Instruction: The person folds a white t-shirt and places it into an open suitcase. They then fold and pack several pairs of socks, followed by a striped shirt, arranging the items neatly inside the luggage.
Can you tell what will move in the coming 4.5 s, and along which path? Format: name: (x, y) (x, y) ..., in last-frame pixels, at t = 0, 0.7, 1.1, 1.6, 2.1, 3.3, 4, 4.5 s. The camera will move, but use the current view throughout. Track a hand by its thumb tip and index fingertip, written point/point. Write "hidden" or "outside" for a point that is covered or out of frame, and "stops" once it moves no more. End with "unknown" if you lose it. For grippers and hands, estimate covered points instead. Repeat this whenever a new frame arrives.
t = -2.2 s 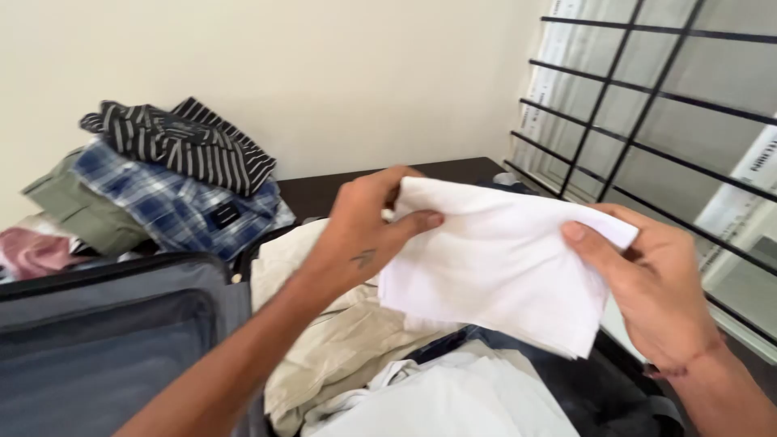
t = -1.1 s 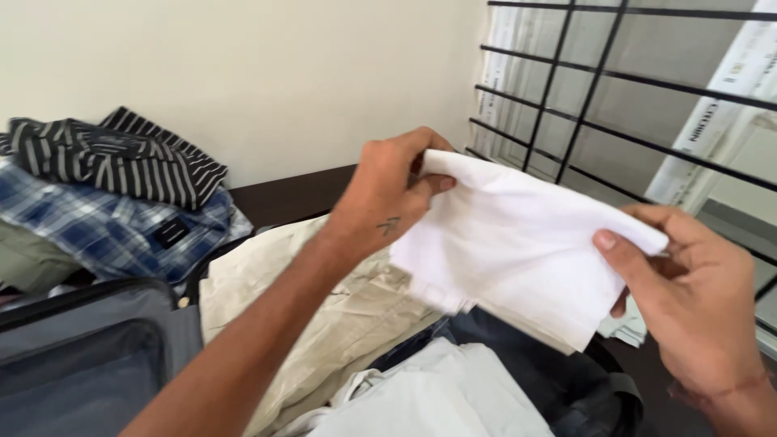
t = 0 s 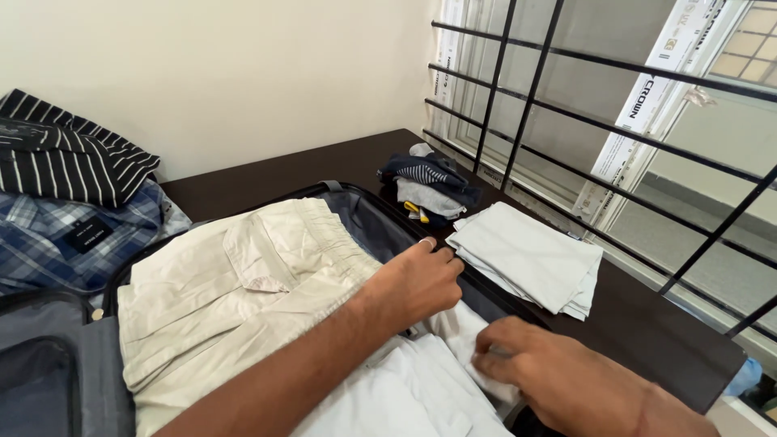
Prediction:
folded white undershirt: (467, 340) (364, 289) stops
off-white sleeveless undershirt: (528, 255) (528, 255) (547, 254) (557, 230) (521, 121) (344, 36) (181, 204) (222, 224)
left hand: (426, 292)/(425, 295) (437, 297)/(438, 295) (511, 264)/(519, 252) (523, 233)/(529, 225) outside (24, 2)/(26, 22) outside (18, 137)/outside
right hand: (523, 381)/(478, 374) (528, 313)/(503, 315) (544, 314)/(545, 287) (609, 204)/(613, 205) outside outside outside (326, 62)/(326, 66)

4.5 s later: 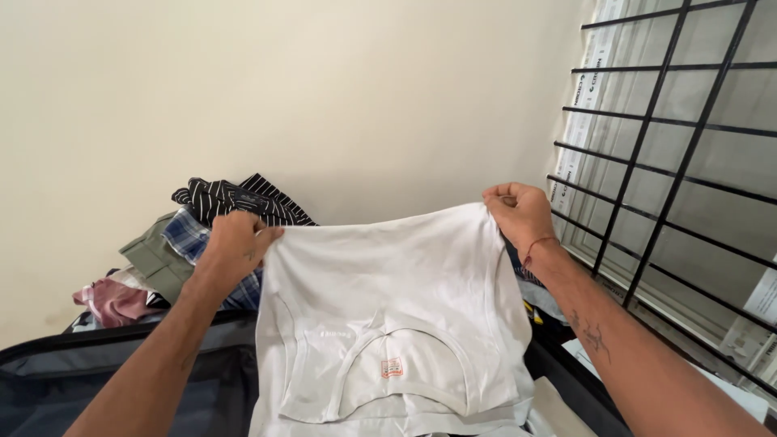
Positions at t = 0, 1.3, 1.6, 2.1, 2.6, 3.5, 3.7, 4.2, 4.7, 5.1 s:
off-white sleeveless undershirt: (388, 316) (395, 348) (395, 342) (426, 286) (445, 242) (392, 311) (390, 383) (375, 424) (390, 414) (385, 393)
left hand: (281, 231)/(265, 242) (381, 223)/(397, 227) (383, 210)/(399, 221) (374, 225)/(354, 198) (340, 100)/(337, 119) (309, 320)/(297, 335) outside outside (376, 397)/(366, 354) (341, 379)/(317, 337)
right hand: (488, 200)/(486, 202) (388, 262)/(393, 227) (405, 228)/(400, 212) (463, 122)/(477, 106) (565, 54)/(588, 59) (498, 282)/(482, 285) (521, 435)/outside (421, 402)/(426, 411) (404, 338)/(422, 273) (426, 334)/(422, 309)

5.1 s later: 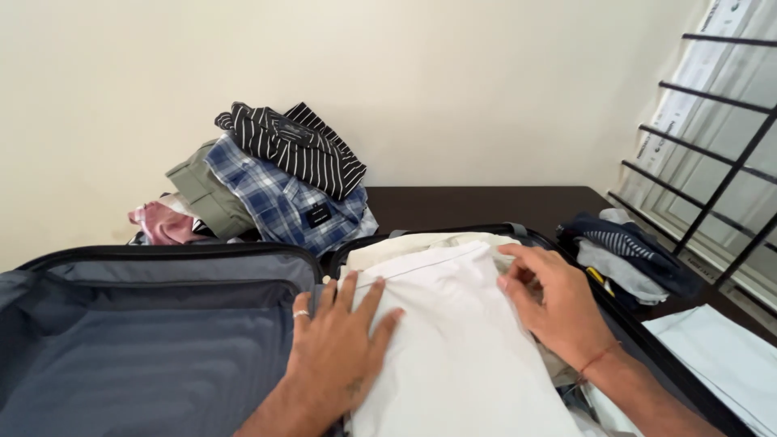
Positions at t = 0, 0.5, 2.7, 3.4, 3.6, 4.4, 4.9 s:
off-white sleeveless undershirt: (452, 346) (434, 339) (436, 346) (419, 310) (418, 314) (497, 301) outside
left hand: (399, 322)/(372, 274) (351, 277)/(337, 266) (388, 433)/outside (351, 273)/(340, 264) (362, 270)/(348, 247) (455, 242)/(446, 226) (694, 269)/(759, 265)
right hand: (500, 285)/(495, 257) (478, 280)/(494, 282) outside (454, 255)/(476, 251) (465, 263)/(483, 234) (557, 281)/(554, 259) outside

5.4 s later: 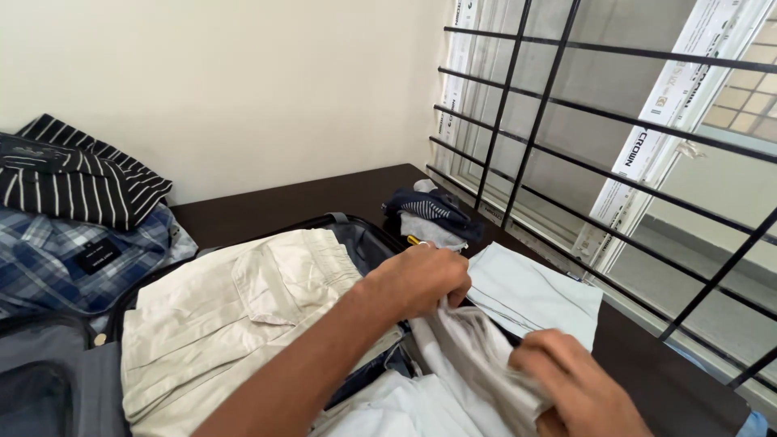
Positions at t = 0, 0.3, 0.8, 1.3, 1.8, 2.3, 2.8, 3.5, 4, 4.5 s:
off-white sleeveless undershirt: (476, 358) (461, 373) (480, 392) stops
white sleeveless undershirt: (534, 295) (534, 295) (534, 295) (545, 301) (577, 274) (610, 180) (375, 108) (176, 142) (122, 131) (137, 122)
left hand: (437, 298)/(453, 304) (428, 330)/(434, 330) (465, 327)/(459, 324) (498, 284)/(510, 279) (532, 234)/(534, 224) (570, 33)/(568, 25) outside outside outside outside
right hand: (530, 409)/(522, 371) (506, 435)/(505, 428) outside (548, 336)/(556, 325) (639, 187)/(633, 186) (693, 92)/(651, 108) outside (144, 136)/(147, 40) (279, 85)/(297, 93) (266, 24)/(298, 36)

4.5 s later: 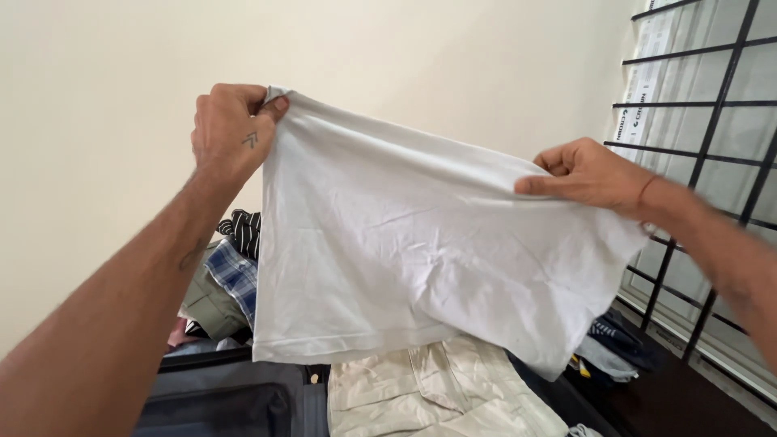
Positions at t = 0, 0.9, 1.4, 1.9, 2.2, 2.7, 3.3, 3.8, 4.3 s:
white sleeveless undershirt: (425, 243) (440, 351) (436, 433) outside outside outside outside outside outside
left hand: (281, 101)/(274, 122) (231, 361)/(221, 382) unknown
right hand: (515, 182)/(529, 183) (668, 370)/(618, 342) outside outside outside outside (441, 375)/(433, 372) (453, 395)/(447, 398) (444, 413)/(443, 405)

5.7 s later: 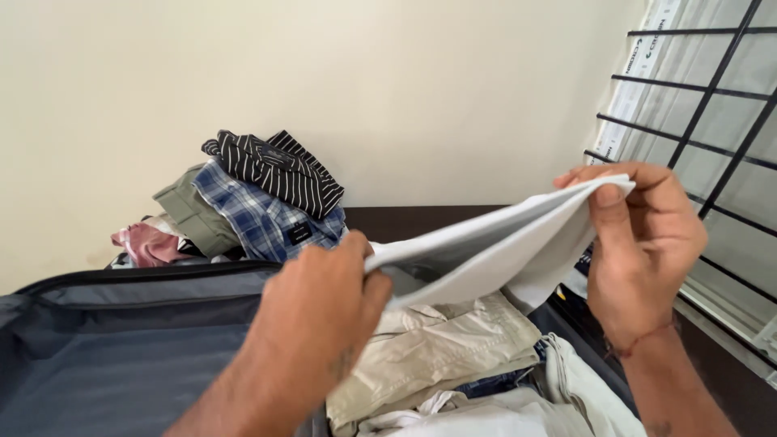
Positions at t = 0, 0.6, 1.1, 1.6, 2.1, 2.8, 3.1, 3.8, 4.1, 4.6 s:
white sleeveless undershirt: (498, 255) (493, 222) (439, 145) (453, 395) (442, 353) (446, 361) (449, 362) (463, 361) (435, 312) (422, 325)
left hand: (381, 274)/(354, 280) outside/(356, 37) (319, 106)/(322, 113) outside (357, 281)/(347, 303) (389, 324)/(371, 301) (386, 321)/(380, 306) (495, 296)/(485, 279) (445, 225)/(437, 212) (394, 263)/(386, 245)
right hand: (602, 184)/(594, 184) (583, 9)/(571, 15) (559, 98)/(538, 94) outside (499, 287)/(497, 295) (482, 311)/(504, 292) (486, 319)/(525, 301) (517, 294)/(519, 281) (510, 306)/(507, 281) (461, 297)/(464, 274)

